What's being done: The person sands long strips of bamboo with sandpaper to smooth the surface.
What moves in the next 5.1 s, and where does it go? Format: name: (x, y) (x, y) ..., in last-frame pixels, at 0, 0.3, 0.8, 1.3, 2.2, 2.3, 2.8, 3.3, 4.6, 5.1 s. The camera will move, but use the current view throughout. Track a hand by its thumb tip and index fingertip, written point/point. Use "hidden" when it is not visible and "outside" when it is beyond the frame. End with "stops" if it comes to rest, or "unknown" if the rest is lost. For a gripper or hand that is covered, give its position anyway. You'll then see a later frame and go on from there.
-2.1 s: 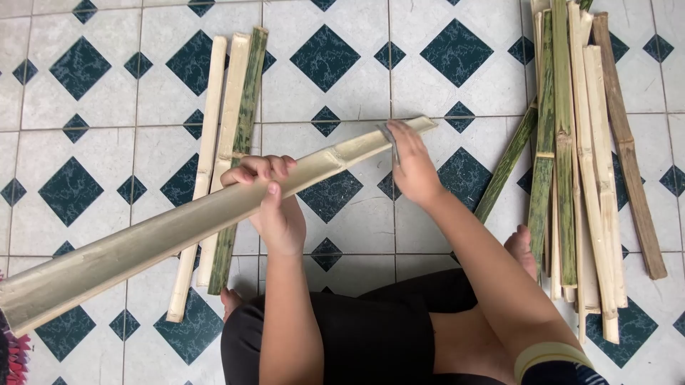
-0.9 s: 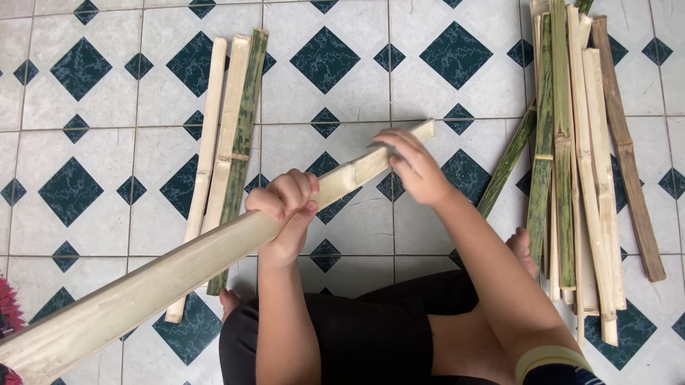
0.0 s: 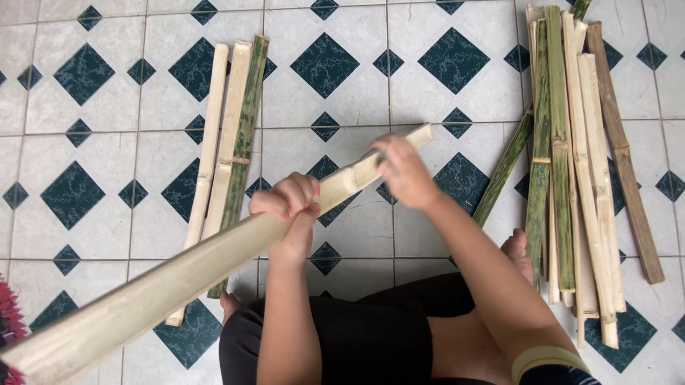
long split bamboo strip, green outside and pale inside: (225, 249) (223, 228) (222, 223) (223, 218) (223, 211) (223, 210) (210, 206) (193, 221) (191, 237) (204, 250)
small gray piece of sandpaper: (383, 159) (375, 158) (361, 167) (382, 152) (388, 145) (365, 164) (387, 148) (355, 175) (379, 157) (360, 183)
left hand: (318, 203)/(287, 220) (304, 187)/(263, 203) (294, 189)/(253, 198) (286, 190)/(240, 196) (277, 184)/(239, 190) (275, 176)/(239, 186) (248, 180)/(231, 182) (189, 204)/(191, 187) (187, 212)/(183, 196) (222, 219)/(230, 227)
right hand: (378, 158)/(368, 144) (374, 165)/(360, 138) (363, 176)/(344, 150) (381, 156)/(366, 135) (389, 155)/(375, 131) (363, 175)/(346, 150) (388, 155)/(376, 129) (356, 190)/(341, 161) (372, 172)/(356, 151) (352, 200)/(338, 174)

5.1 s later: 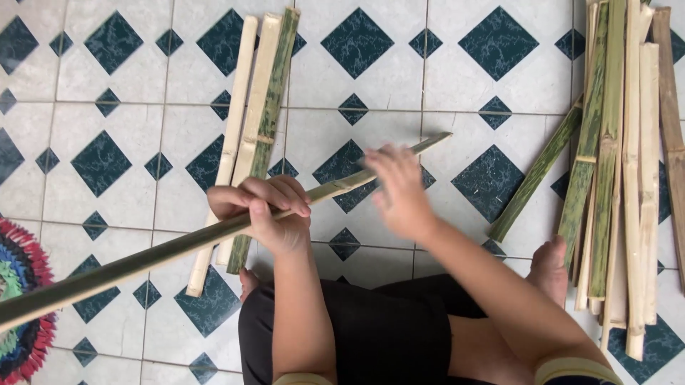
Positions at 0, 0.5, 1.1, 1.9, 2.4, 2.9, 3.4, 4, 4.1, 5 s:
long split bamboo strip, green outside and pale inside: (223, 230) (231, 221) (222, 218) (221, 219) (217, 233) (240, 260) (218, 241) (220, 232) (215, 229) (217, 217)
small gray piece of sandpaper: (382, 168) (384, 158) (376, 160) (371, 171) (397, 156) (390, 150) (374, 162) (377, 155) (398, 145) (391, 149)
left hand: (242, 199)/(250, 208) (271, 192)/(234, 193) (277, 193)/(234, 190) (269, 195)/(234, 197) (270, 199)/(234, 200) (292, 209)/(257, 214) (263, 191)/(240, 204) (252, 188)/(233, 202) (242, 187)/(227, 199) (268, 170)/(245, 188)
right hand: (372, 185)/(360, 157) (384, 167)/(375, 145) (380, 175)/(362, 165) (383, 185)/(348, 169) (407, 165)/(378, 142) (404, 168)/(376, 139) (392, 183)/(356, 153) (397, 175)/(364, 143) (408, 162)/(386, 131) (401, 168)/(386, 137)

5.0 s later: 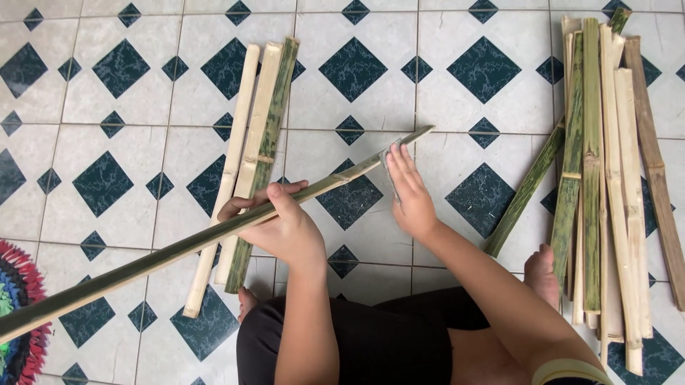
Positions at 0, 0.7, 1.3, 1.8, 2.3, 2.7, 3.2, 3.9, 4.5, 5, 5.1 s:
long split bamboo strip, green outside and pale inside: (225, 229) (226, 215) (223, 226) (230, 251) (269, 258) (255, 253) (252, 253) (258, 251) stops
small gray piece of sandpaper: (391, 164) (381, 163) (376, 169) (392, 156) (405, 159) (386, 166) (401, 155) (386, 160) (384, 161) (384, 166) (392, 158)
left hand: (274, 184)/(251, 201) (241, 193)/(241, 198) (247, 191)/(248, 194) (283, 209)/(290, 222) (326, 209)/(313, 239) (310, 200)/(305, 228) (306, 200)/(302, 228) (312, 194)/(317, 222) (310, 195)/(317, 218) (308, 193)/(315, 217) (306, 191)/(313, 214)
right hand: (400, 182)/(385, 152) (395, 176)/(372, 152) (397, 179)/(365, 158) (412, 170)/(381, 147) (420, 165)/(394, 142) (406, 179)/(376, 162) (421, 168)/(392, 145) (407, 174)/(372, 152) (409, 176)/(373, 153) (406, 180)/(374, 159) (408, 172)/(380, 148)

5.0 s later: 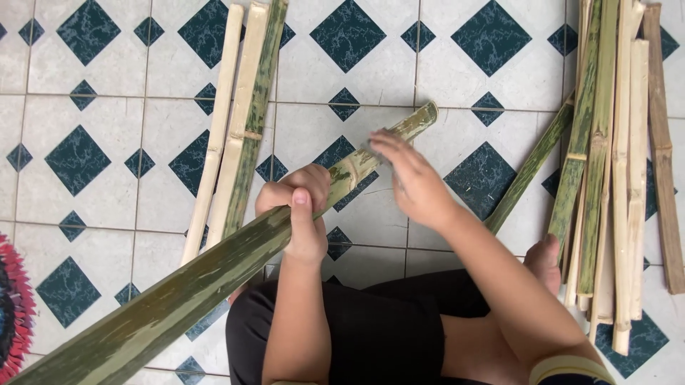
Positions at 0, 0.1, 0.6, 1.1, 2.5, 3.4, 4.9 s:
long split bamboo strip, green outside and pale inside: (241, 253) (239, 250) (234, 258) (229, 250) (240, 256) (243, 258) (220, 241)
small gray piece of sandpaper: (381, 148) (390, 138) (382, 148) (398, 139) (409, 131) (393, 136) (385, 148)
left hand: (298, 187)/(306, 212) (296, 183)/(304, 209) (295, 186)/(304, 213) (289, 181)/(297, 206) (308, 198)/(305, 221) (300, 194)/(297, 218) (262, 186)/(262, 193)
right hand: (405, 163)/(370, 140) (406, 154)/(377, 127) (404, 160)/(373, 134) (418, 152)/(387, 128) (429, 142)/(398, 120) (412, 146)/(380, 125) (405, 159)/(370, 139)

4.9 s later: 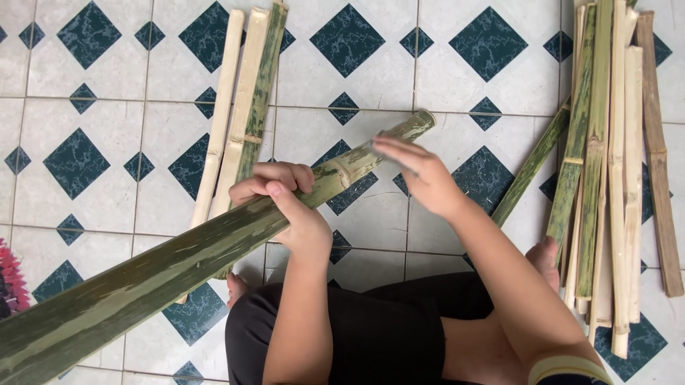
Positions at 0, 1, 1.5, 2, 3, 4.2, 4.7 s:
long split bamboo strip, green outside and pale inside: (225, 238) (226, 242) (241, 253) (240, 251) (243, 241) hidden hidden
small gray piece of sandpaper: (386, 150) (405, 136) (395, 144) (400, 143) (401, 136) (394, 133) (394, 132)
left hand: (267, 184)/(266, 192) (263, 192)/(279, 198) (286, 196)/(317, 208) (286, 194)/(314, 205) (283, 191)/(307, 202) unknown
right hand: (406, 161)/(371, 141) (421, 145)/(391, 126) (415, 155)/(381, 140) (421, 156)/(385, 133) (418, 148)/(387, 130) (425, 142)/(395, 119) (425, 143)/(393, 121)

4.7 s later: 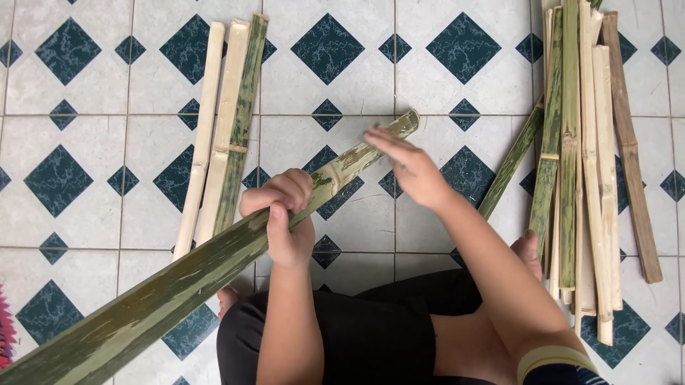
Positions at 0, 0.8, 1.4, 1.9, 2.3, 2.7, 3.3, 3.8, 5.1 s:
long split bamboo strip, green outside and pale inside: hidden (222, 254) (224, 261) (220, 259) (214, 259) (221, 264) (221, 265) (230, 267) (226, 259)
small gray piece of sandpaper: (378, 140) (390, 134) (396, 134) (396, 131) (388, 138) (375, 148) (385, 139) (375, 149) (383, 139)
right hand: (408, 150)/(377, 130) (408, 148)/(375, 126) (411, 149)/(381, 126) (410, 149)/(381, 128) (402, 150)/(373, 130) (398, 153)/(366, 135) (401, 153)/(377, 132) (394, 161)/(367, 143) (400, 157)/(375, 137)

